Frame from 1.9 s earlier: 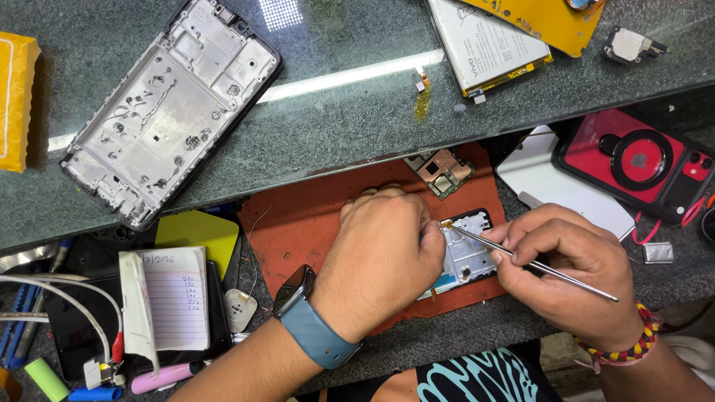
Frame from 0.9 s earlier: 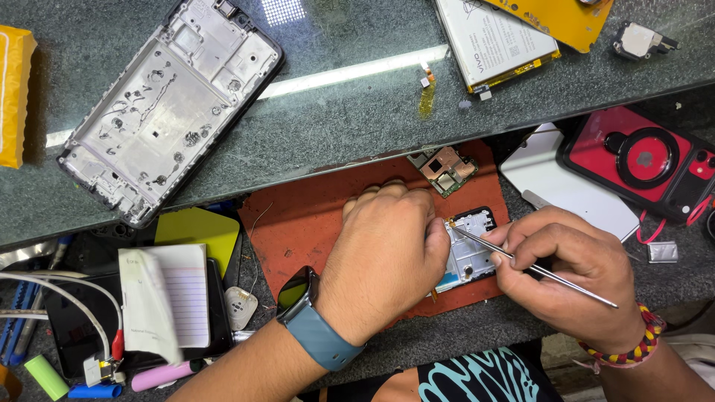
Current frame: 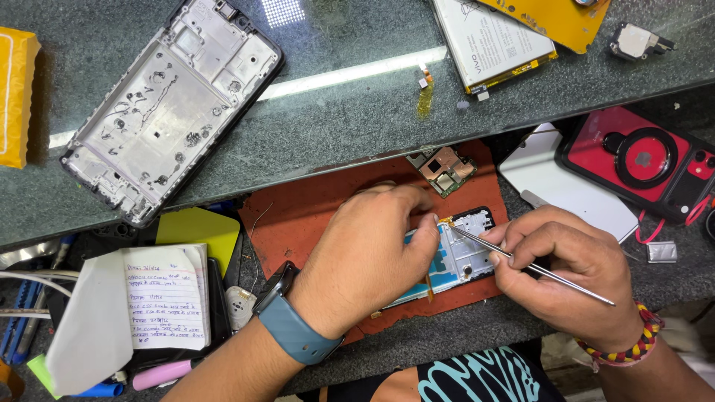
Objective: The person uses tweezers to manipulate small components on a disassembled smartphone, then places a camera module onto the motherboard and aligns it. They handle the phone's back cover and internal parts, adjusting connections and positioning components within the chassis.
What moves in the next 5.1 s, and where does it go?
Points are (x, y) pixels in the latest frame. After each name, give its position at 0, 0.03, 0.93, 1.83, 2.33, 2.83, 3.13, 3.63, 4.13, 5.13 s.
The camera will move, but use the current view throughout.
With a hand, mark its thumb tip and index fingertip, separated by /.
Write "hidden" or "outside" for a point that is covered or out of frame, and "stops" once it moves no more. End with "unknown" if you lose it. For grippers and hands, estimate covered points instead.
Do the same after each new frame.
thin steel tweezers: (532, 266) (532, 266) (543, 267) (527, 271) (592, 276) (672, 278) (597, 215) (578, 223) stops
green motherboard: (442, 170) (442, 170) (442, 170) (442, 170) (442, 170) (442, 170) (442, 170) (440, 168) (455, 184) (473, 244)
left hand: (432, 220)/(430, 207) (432, 221)/(432, 206) (432, 233)/(438, 225) (431, 233)/(437, 222) (430, 233)/(435, 226) (410, 226)/(411, 216) (380, 250)/(371, 243) (360, 240)/(357, 228) (367, 245)/(366, 231) (384, 263)/(379, 241)
right hand: (495, 264)/(517, 269) (495, 264)/(518, 269) (500, 257)/(521, 256) (491, 264)/(509, 267) (546, 253)/(571, 257) (640, 243)/(625, 230) (577, 210)/(605, 185) (427, 195)/(463, 155) (454, 192)/(471, 175) (483, 256)/(480, 209)

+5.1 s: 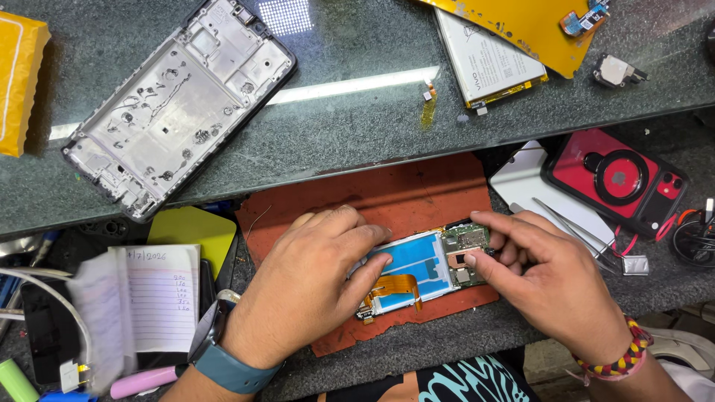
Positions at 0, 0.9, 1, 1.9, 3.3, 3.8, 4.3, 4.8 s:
orange flex cable: (395, 285) (395, 285) (395, 285) (395, 285) (395, 285) (395, 285) (409, 281) (467, 307)
left hand: (385, 265)/(381, 244) (383, 269)/(381, 249) (384, 268)/(382, 248) (386, 267)/(384, 248) (382, 266)/(382, 246) (384, 265)/(384, 245) (417, 289)/(418, 248) (472, 357)/(466, 254)
right hand: (476, 263)/(474, 218) (487, 253)/(479, 227) (494, 254)/(484, 230) (501, 297)/(491, 279) (478, 292)/(463, 240) (481, 290)/(460, 241) (481, 289)/(462, 242) (505, 283)/(495, 248)

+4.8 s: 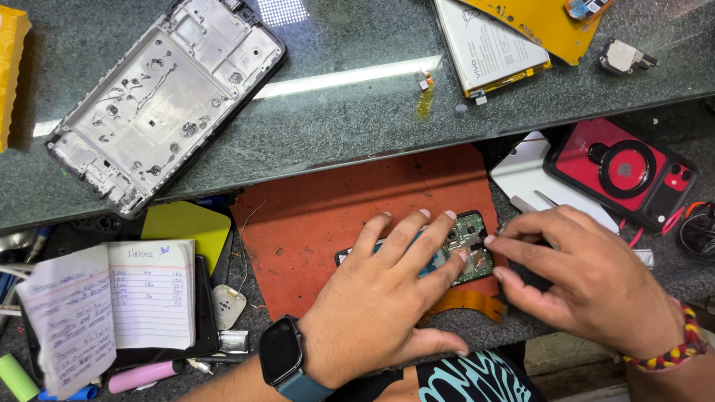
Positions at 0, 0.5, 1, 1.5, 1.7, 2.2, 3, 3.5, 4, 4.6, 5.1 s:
orange flex cable: (466, 300) (466, 300) (466, 300) (466, 300) (466, 300) (466, 300) (495, 297) (479, 283) (449, 291) (441, 319) (441, 319)
left hand: (470, 354)/(464, 249) (467, 346)/(461, 253) (458, 332)/(461, 252) (432, 309)/(440, 257) (424, 297)/(431, 256) (418, 291)/(431, 253) (407, 277)/(417, 244) (407, 279)/(416, 244) (408, 279)/(417, 244) (408, 274)/(419, 233) (424, 280)/(429, 222)
right hand: (505, 279)/(494, 243) (516, 251)/(513, 227) (492, 261)/(496, 235) (483, 252)/(491, 228) (480, 263)/(486, 226) (489, 257)/(485, 237) (515, 289)/(513, 258) (485, 309)/(480, 263) (472, 326)/(460, 293) (483, 275)/(488, 241) (473, 259)/(477, 230)

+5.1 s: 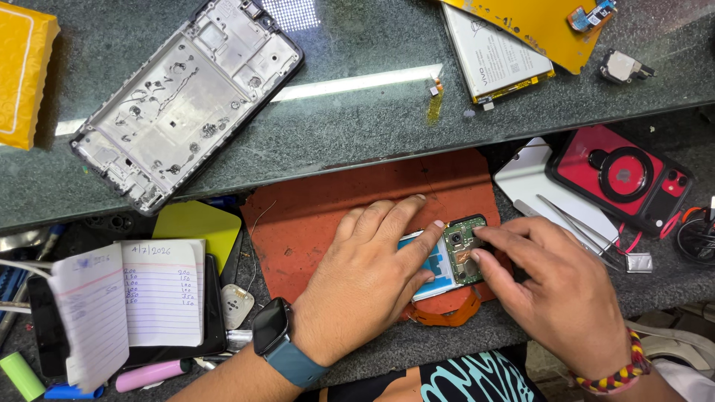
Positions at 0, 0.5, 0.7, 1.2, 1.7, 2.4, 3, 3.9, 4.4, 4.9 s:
green motherboard: (469, 250) (470, 250) (470, 250) (468, 251) (470, 251) (469, 251) (473, 252) (611, 187) (625, 172) (625, 172)
bare silver phone chassis with black glue spots: (187, 104) (187, 104) (187, 104) (187, 104) (187, 104) (187, 104) (187, 104) (187, 104) (187, 104) (216, 137)
left hand: (433, 279)/(437, 223) (429, 278)/(437, 223) (430, 278)/(437, 223) (428, 277)/(435, 224) (428, 277)/(435, 225) (427, 278)/(434, 225) (429, 282)/(437, 225) (428, 278)/(440, 234) (280, 166)/(218, 77) (260, 185)/(166, 69)
right hand: (480, 259)/(484, 231) (502, 264)/(498, 236) (500, 267)/(494, 242) (489, 263)/(499, 245) (497, 267)/(489, 241) (489, 254)/(497, 245) (502, 257)/(506, 245) (630, 192)/(676, 174) (663, 207)/(698, 187) (576, 262)/(581, 236)

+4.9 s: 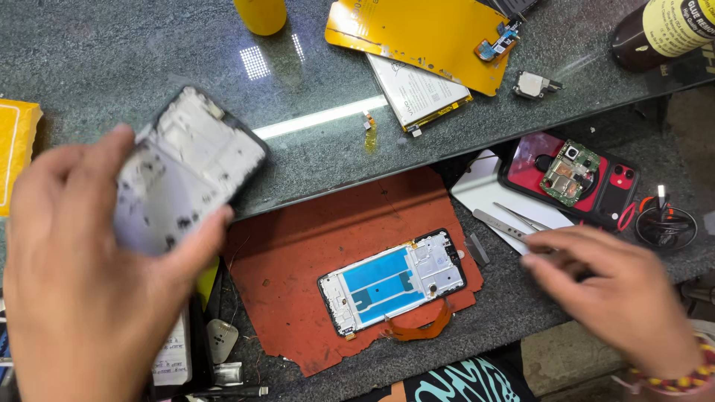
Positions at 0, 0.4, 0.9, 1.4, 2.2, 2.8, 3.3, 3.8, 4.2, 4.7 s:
bare silver phone chassis with black glue spots: (173, 190) (390, 394) (386, 388) (409, 388) (408, 389) (417, 391) (413, 392) (348, 381) (340, 344) (304, 351)
small flat metal pry blade: (479, 248) (483, 249) (505, 328) (464, 336) (442, 341) (439, 342) (467, 326) (450, 321) (424, 349) (409, 354)
left hand: (213, 227)/(118, 144) (360, 372)/(365, 329) (384, 387)/(373, 358) outside/(394, 311) outside/(413, 305) (425, 391)/(413, 313) outside/(422, 327) (297, 350)/(371, 309) (316, 356)/(336, 292) (361, 392)/(331, 301)
right hand: (524, 263)/(527, 238) (476, 268)/(481, 235) (503, 341)/(493, 317) (473, 352)/(473, 338) (443, 355)/(445, 333) (437, 353)/(440, 330) (466, 331)/(458, 306) (457, 327)/(441, 312) (431, 366)/(413, 341) (420, 365)/(413, 344)

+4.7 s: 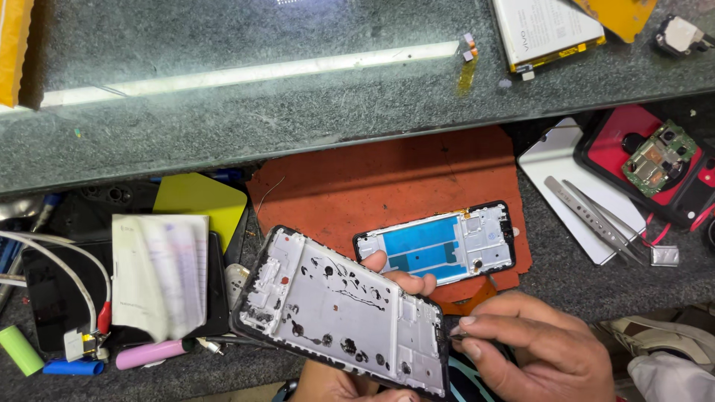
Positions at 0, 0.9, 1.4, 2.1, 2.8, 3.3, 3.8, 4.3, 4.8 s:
bare silver phone chassis with black glue spots: (341, 314) (340, 326) (328, 321) (330, 331) (339, 340) (339, 349) (340, 353) (364, 359) (388, 366)
wide perforated steel tweezers: (593, 220) (593, 220) (593, 220) (650, 245) (556, 350) (546, 351) (553, 349) (525, 361) (523, 368)
small flat metal pry blade: (458, 333) (489, 313) (523, 291) (565, 264) stops
left hand: (414, 370)/(371, 263) (303, 294)/(380, 264) (318, 293)/(394, 270) (307, 295)/(382, 276) (312, 312)/(371, 276) (310, 308)/(369, 279) (285, 316)/(368, 289) (342, 317)/(402, 289) (412, 353)/(423, 305)
right hand: (470, 346)/(465, 323) (501, 324)/(497, 301) (561, 277)/(559, 255) (614, 288)/(629, 255) (479, 331)/(499, 310) (472, 332)/(489, 315) (483, 333)/(501, 315) (464, 348)/(456, 316) (457, 344)/(449, 321)

